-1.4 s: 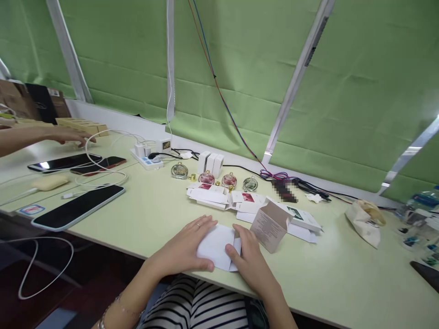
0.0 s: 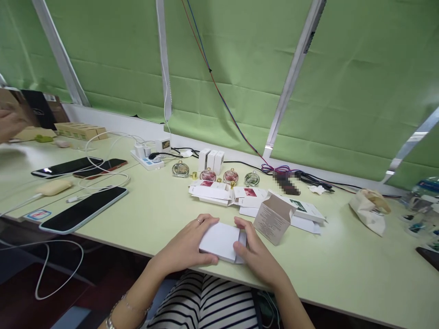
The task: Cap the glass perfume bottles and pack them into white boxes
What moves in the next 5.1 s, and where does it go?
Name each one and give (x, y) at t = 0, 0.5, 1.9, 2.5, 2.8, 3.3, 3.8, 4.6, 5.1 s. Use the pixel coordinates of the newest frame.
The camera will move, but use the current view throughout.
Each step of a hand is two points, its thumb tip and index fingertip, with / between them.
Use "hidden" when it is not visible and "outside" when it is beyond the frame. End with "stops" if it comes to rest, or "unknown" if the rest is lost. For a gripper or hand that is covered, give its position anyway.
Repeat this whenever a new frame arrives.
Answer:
white cardboard box insert: (222, 241) (222, 242) (217, 239) (211, 239) (211, 246) (227, 238) (282, 211) (290, 189) (287, 197)
white printed perfume box: (273, 219) (273, 219) (273, 219) (273, 219) (273, 219) (273, 219) (262, 216) (267, 227) (261, 237)
left hand: (214, 260)/(218, 222) (214, 259)/(218, 221) (213, 255)/(217, 220) (210, 254)/(212, 215) (203, 270)/(212, 217) (215, 253)/(230, 207) (273, 210)/(279, 204) (261, 204)/(276, 197) (264, 199)/(269, 213)
right hand: (235, 242)/(235, 220) (251, 236)/(246, 222) (228, 259)/(228, 227) (219, 262)/(221, 224) (217, 285)/(222, 223) (230, 274)/(236, 219) (264, 231)/(283, 201) (277, 211)/(275, 192) (278, 225)/(271, 210)

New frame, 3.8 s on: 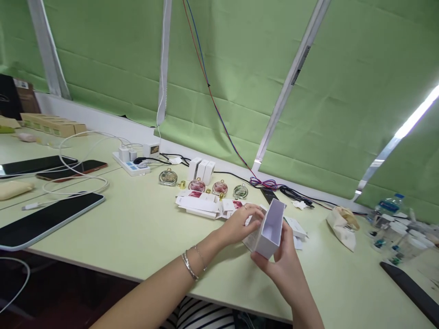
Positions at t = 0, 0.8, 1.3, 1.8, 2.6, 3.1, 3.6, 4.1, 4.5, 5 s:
white cardboard box insert: (272, 228) (278, 207) (276, 215) (269, 224) (263, 237) (259, 238) (263, 240) (268, 246) (268, 249) (265, 261)
white printed perfume box: (252, 234) (257, 246) (251, 256) (249, 262) (249, 261) (250, 250) (255, 249) (260, 254) (262, 253) (266, 256)
left hand: (262, 227)/(268, 222) (251, 221)/(265, 214) (254, 216)/(258, 230) (251, 212)/(260, 227) (246, 213)/(266, 227) (244, 211)/(260, 217) (255, 220)/(258, 216) (263, 249)/(267, 249) (263, 251)/(262, 253) (249, 244)/(255, 246)
right hand: (254, 250)/(272, 218) (267, 229)/(264, 209) (267, 243)/(260, 227) (262, 254)/(251, 235) (282, 257)/(275, 206) (261, 263)/(275, 229) (261, 264)/(277, 245) (261, 265)/(280, 248) (262, 266)/(275, 250) (269, 273)/(287, 274)

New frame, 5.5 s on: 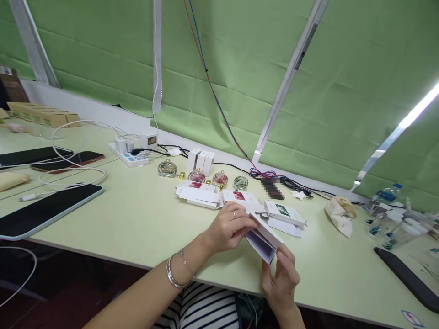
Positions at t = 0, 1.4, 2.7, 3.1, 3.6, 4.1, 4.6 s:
white cardboard box insert: (261, 245) (264, 245) (271, 230) (270, 223) stops
white printed perfume box: (263, 240) (262, 239) (266, 235) (264, 233) stops
round yellowish glass perfume bottle: (167, 169) (167, 169) (167, 169) (167, 169) (165, 169) (185, 198) (206, 240)
left hand: (250, 225)/(257, 228) (259, 242)/(259, 240) (257, 232)/(264, 223) (187, 164)/(189, 157) (169, 164)/(167, 161) (187, 207)/(184, 199) (204, 251)/(206, 237)
right hand: (269, 258)/(278, 256) (264, 256)/(274, 246) (264, 244)/(283, 232) (262, 242)/(286, 229) (265, 240)/(286, 228) (242, 267)/(244, 255) (213, 249)/(212, 238)

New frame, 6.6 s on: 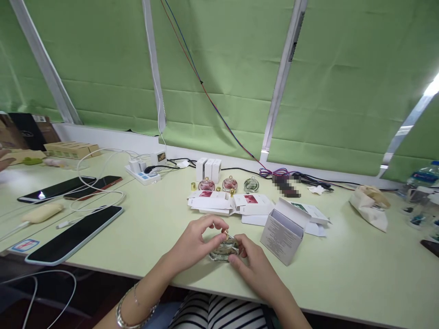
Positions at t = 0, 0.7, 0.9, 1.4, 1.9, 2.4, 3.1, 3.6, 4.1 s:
left hand: (223, 234)/(226, 230) (224, 235)/(230, 234) (224, 242)/(230, 226) (224, 255)/(227, 234) (223, 255)/(227, 244) (224, 254)/(228, 243) (225, 253)/(229, 242) (224, 254)/(227, 245) (225, 254)/(225, 248)
right hand: (232, 256)/(229, 248) (232, 255)/(230, 246) (233, 255)/(231, 246) (236, 245)/(230, 232) (228, 247)/(220, 234) stops

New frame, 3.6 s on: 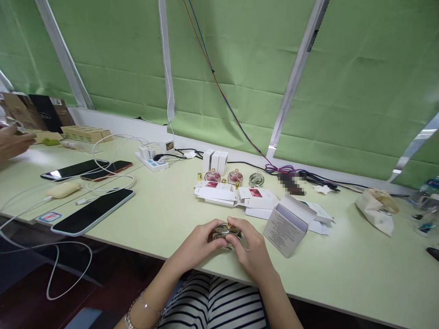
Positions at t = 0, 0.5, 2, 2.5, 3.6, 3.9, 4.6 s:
right hand: (233, 236)/(227, 221) (232, 235)/(225, 221) (234, 234)/(232, 220) (234, 234)/(231, 222) (231, 228)/(228, 220) (230, 224)/(226, 223) (230, 225)/(227, 224)

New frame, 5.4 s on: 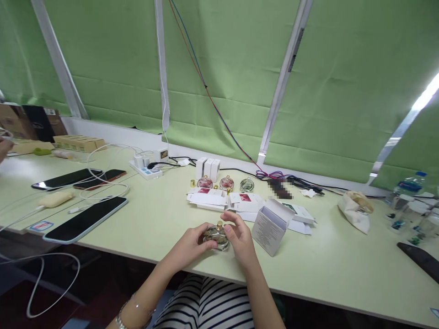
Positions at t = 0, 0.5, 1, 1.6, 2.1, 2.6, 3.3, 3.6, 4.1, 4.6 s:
gold perfume cap: (192, 183) (192, 183) (192, 183) (195, 182) (203, 182) (221, 218) (222, 219) (223, 219) (222, 220) (223, 225)
left hand: (218, 242)/(219, 234) (219, 240)/(220, 230) (219, 245)/(220, 228) (202, 179)/(202, 176) (205, 186)/(203, 179) (224, 224)/(223, 217) (215, 222)/(225, 215) (216, 218)/(227, 211) (212, 223)/(224, 215) (218, 222)/(229, 220)
right hand: (227, 224)/(225, 213) (251, 214)/(239, 209) (256, 214)/(241, 209) (250, 214)/(240, 211) (246, 215)/(236, 214) stops

